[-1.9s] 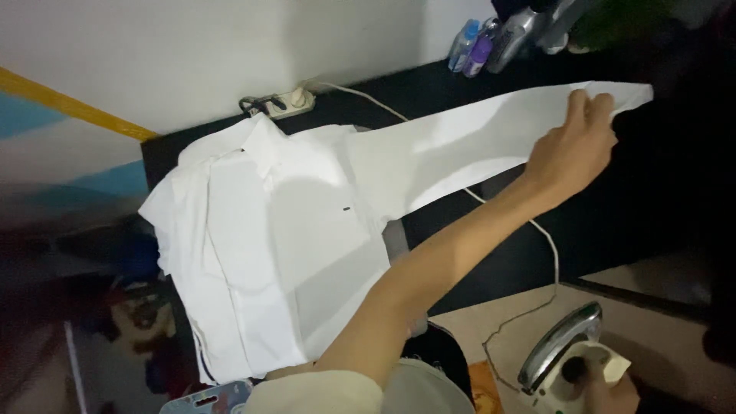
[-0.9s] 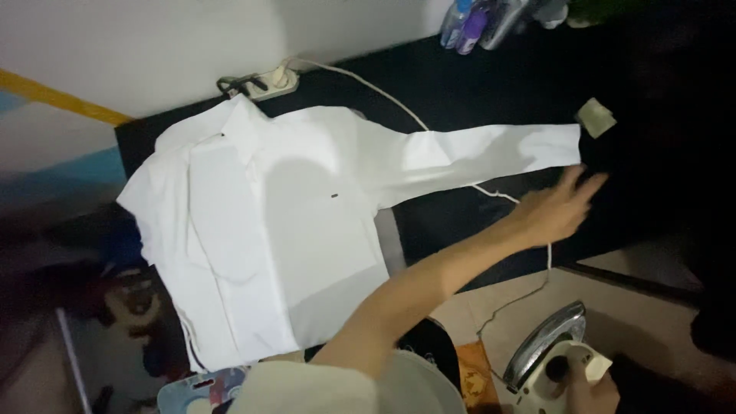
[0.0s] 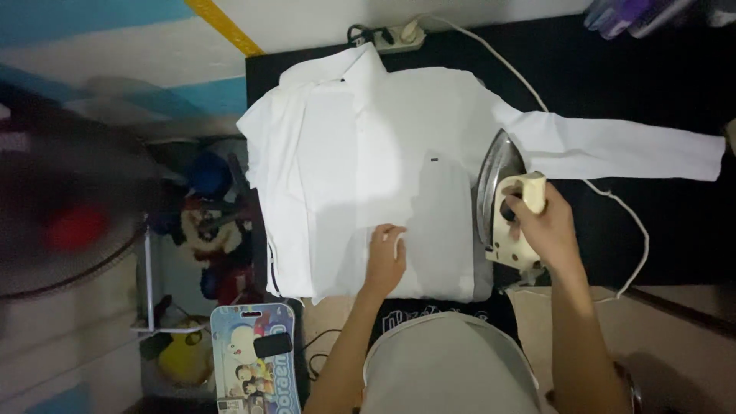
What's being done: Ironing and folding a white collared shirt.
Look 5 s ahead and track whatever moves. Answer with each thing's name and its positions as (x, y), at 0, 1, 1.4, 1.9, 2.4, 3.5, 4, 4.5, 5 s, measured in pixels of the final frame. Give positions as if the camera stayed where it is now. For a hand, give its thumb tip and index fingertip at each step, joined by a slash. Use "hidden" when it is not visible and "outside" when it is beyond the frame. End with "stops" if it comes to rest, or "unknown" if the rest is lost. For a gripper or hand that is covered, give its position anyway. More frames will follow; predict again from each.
white collared shirt: (374, 178) (370, 173) (362, 179) (353, 179) (353, 187) (354, 185) (358, 185) (357, 185) (369, 185)
cream clothes iron: (509, 207) (395, 219) (400, 276) (384, 231) (407, 289) (451, 259) (460, 223) (490, 295) (584, 224)
left hand: (403, 243)/(408, 232) (359, 249)/(353, 250) (365, 271)/(360, 274) (364, 270)/(360, 272) (364, 272)/(356, 281) (365, 273)/(358, 281) (365, 274)/(358, 277) (365, 275)/(360, 281) (370, 271)/(360, 282)
right hand: (512, 198)/(514, 189) (377, 204)/(395, 212) (386, 264)/(404, 268) (364, 218)/(383, 224) (394, 284)/(415, 281) (442, 247)/(463, 256) (453, 199)/(475, 210) (491, 304)/(504, 302) (585, 238)/(601, 224)

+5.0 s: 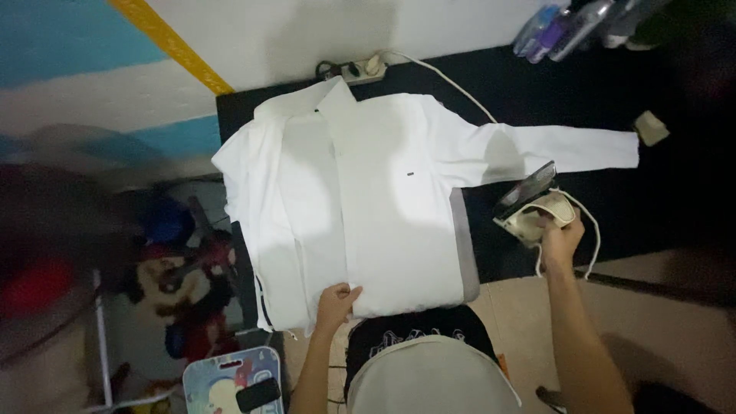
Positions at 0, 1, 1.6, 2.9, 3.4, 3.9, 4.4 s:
white collared shirt: (347, 205) (342, 206) (338, 197) (340, 198) (343, 196) (339, 198) (329, 202)
left hand: (360, 288)/(352, 301) (307, 291)/(289, 290) (275, 286)/(267, 280) (364, 334)/(357, 323) (362, 350)/(357, 340) (268, 323)/(267, 327) (269, 339)/(274, 344)
right hand: (539, 219)/(548, 205) (509, 265)/(518, 263) (245, 142)/(259, 130) (315, 118)/(315, 116) (309, 113)/(310, 106) (318, 154)/(326, 133) (358, 296)/(365, 287)

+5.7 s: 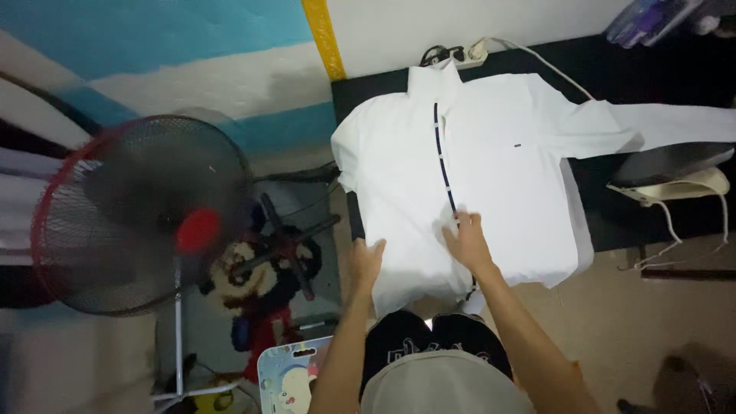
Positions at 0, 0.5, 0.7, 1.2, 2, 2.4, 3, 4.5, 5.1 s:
white collared shirt: (455, 184) (453, 168) (453, 167) (452, 161) stops
cream clothes iron: (672, 176) (672, 176) (672, 176) (672, 176) (672, 176) (647, 174) (554, 166) (423, 193) (408, 168)
left hand: (383, 239)/(371, 243) (370, 233)/(355, 224) (410, 224)/(399, 204) (426, 303)/(438, 287) (465, 278)/(462, 244) (466, 268)/(453, 243) (424, 259)/(415, 240) (386, 252)/(382, 228) (386, 250)/(380, 225)
right hand: (444, 228)/(457, 214) (449, 199)/(460, 190) (408, 192)/(404, 173) (395, 193)/(389, 170) (655, 219)/(700, 216) (651, 185)/(658, 180) (542, 166)/(549, 156) (420, 181)/(439, 189) (404, 158)/(423, 162)

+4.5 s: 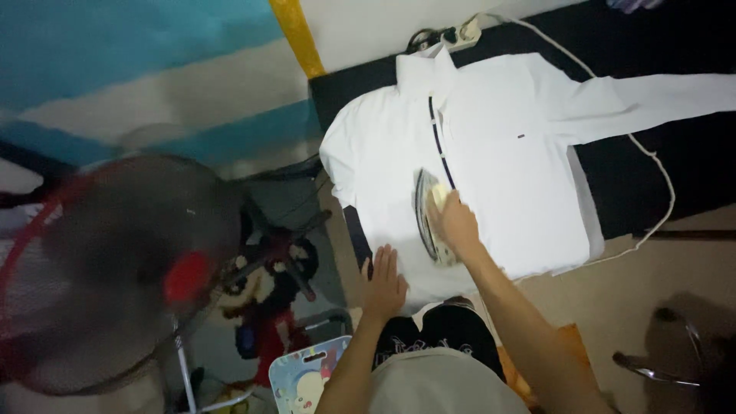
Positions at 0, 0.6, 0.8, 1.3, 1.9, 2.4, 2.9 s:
cream clothes iron: (436, 219) (417, 190) (414, 181) (438, 251) (387, 187) (428, 250) (414, 190)
left hand: (400, 276)/(392, 251) (400, 274)/(390, 249) (400, 272)/(385, 247) (379, 228)/(371, 210) (371, 228)/(369, 221) stops
right hand: (429, 200)/(450, 204) (409, 175)/(430, 175) (404, 163)/(425, 165) (430, 244)/(450, 237) (377, 178)/(397, 171) (419, 241)/(439, 238) (409, 173)/(426, 177)

